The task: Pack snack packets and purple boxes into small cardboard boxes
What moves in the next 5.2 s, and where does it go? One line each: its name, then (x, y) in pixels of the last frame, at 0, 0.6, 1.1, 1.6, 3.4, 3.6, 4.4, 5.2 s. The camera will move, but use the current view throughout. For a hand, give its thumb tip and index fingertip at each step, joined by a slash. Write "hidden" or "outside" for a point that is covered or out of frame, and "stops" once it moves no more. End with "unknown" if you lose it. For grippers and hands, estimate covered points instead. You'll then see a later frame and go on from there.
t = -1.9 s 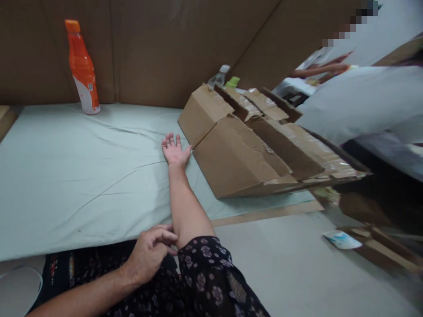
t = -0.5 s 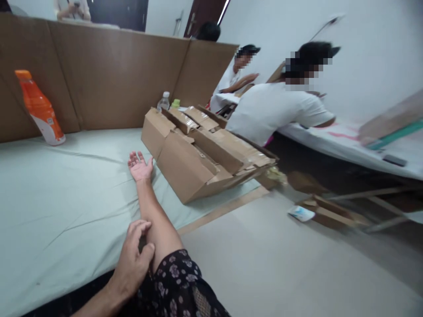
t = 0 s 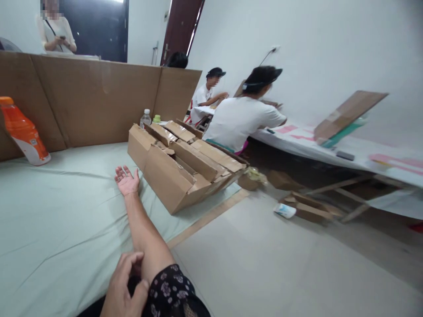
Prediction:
small cardboard box: (169, 180) (169, 180) (169, 180) (169, 180) (169, 180) (169, 180) (167, 180) (118, 244)
left hand: (142, 279)/(145, 261) (142, 279)/(144, 273) (141, 277)/(145, 252) (141, 287)/(146, 248) (145, 277)/(145, 265) (143, 270)/(148, 261) unknown
right hand: (137, 167)/(125, 166) (132, 164)/(124, 164) (133, 167)/(124, 168) (137, 170)/(127, 170) (136, 168)/(126, 167) (135, 167)/(125, 166) (172, 176)/(173, 172) (121, 234)/(110, 230)

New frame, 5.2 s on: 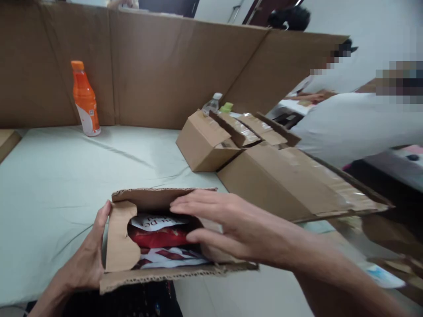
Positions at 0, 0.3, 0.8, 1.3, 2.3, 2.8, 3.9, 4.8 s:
small cardboard box: (169, 238) (163, 250) (165, 242) (100, 207) (88, 209) (93, 200) (88, 199) (93, 198)
red snack packet: (162, 238) (151, 248) (166, 244) (157, 129) (101, 140) stops
white Super Meal packet: hidden hidden hidden (103, 220) (82, 224) hidden (87, 138) (87, 138)
white Super Meal packet: hidden hidden hidden hidden hidden (103, 206) (97, 220) (96, 214)
left hand: (124, 264)/(106, 200) (127, 270)/(113, 204) (129, 269)/(116, 208) (63, 240)/(42, 200) (66, 235)/(37, 195) (68, 241)/(45, 199) (65, 235)/(45, 196) (67, 241)/(52, 199)
right hand: (187, 235)/(170, 223) (169, 238)/(161, 239) (178, 227)/(175, 242) (156, 132)/(164, 144) (93, 211)/(95, 218) unknown

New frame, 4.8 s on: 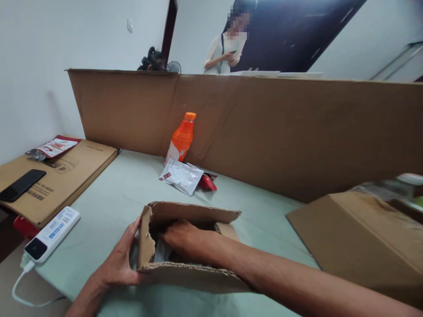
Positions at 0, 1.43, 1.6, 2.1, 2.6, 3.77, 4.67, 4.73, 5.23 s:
small cardboard box: (192, 247) hidden hidden (103, 132) stops
small cardboard box: (350, 247) (350, 247) (350, 247) (380, 241) outside (224, 297) (56, 168) hidden hidden
white Super Meal packet: (163, 251) (207, 182) (207, 182) (207, 182) (207, 182) (207, 182) hidden hidden hidden
red snack packet: hidden hidden hidden hidden outside outside (195, 192) stops
right hand: (172, 252)/(158, 244) (286, 271)/(273, 269) (351, 269)/(333, 263) (418, 240)/(398, 232) unknown

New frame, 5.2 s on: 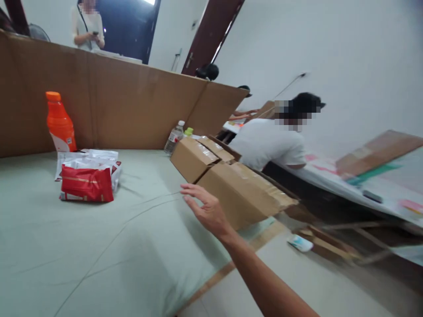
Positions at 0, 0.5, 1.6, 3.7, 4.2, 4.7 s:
small cardboard box: (235, 194) (229, 205) (140, 303) outside stops
orange and white snack packets: hidden hidden (126, 286) (135, 167) stops
right hand: (185, 195)/(179, 192) (226, 194)/(226, 196) (159, 299)/(129, 268) (186, 181)/(182, 177) unknown

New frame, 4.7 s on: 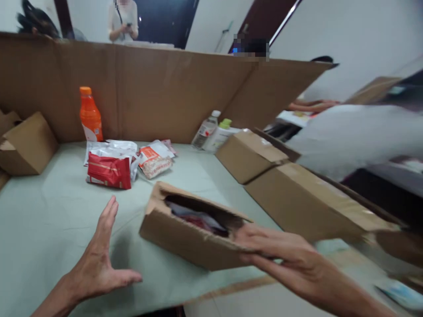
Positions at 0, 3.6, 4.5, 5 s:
small cardboard box: (311, 203) (311, 203) (227, 227) (167, 244)

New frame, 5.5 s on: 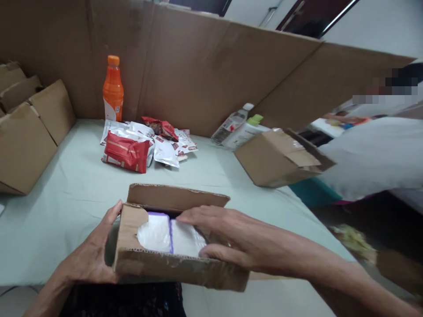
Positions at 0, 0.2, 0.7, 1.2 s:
small cardboard box: (180, 240) (172, 234) (173, 247) (157, 226)
purple and white pack: (188, 239) (187, 241) (206, 253) hidden
purple and white pack: (155, 233) (154, 231) (154, 236) (133, 218)
left hand: (129, 276)/(118, 200) (132, 274)/(119, 199) (133, 263)/(122, 200) (111, 242)/(98, 192)
right hand: (199, 251)/(174, 221) (203, 266)/(171, 225) (219, 261)/(188, 230) unknown

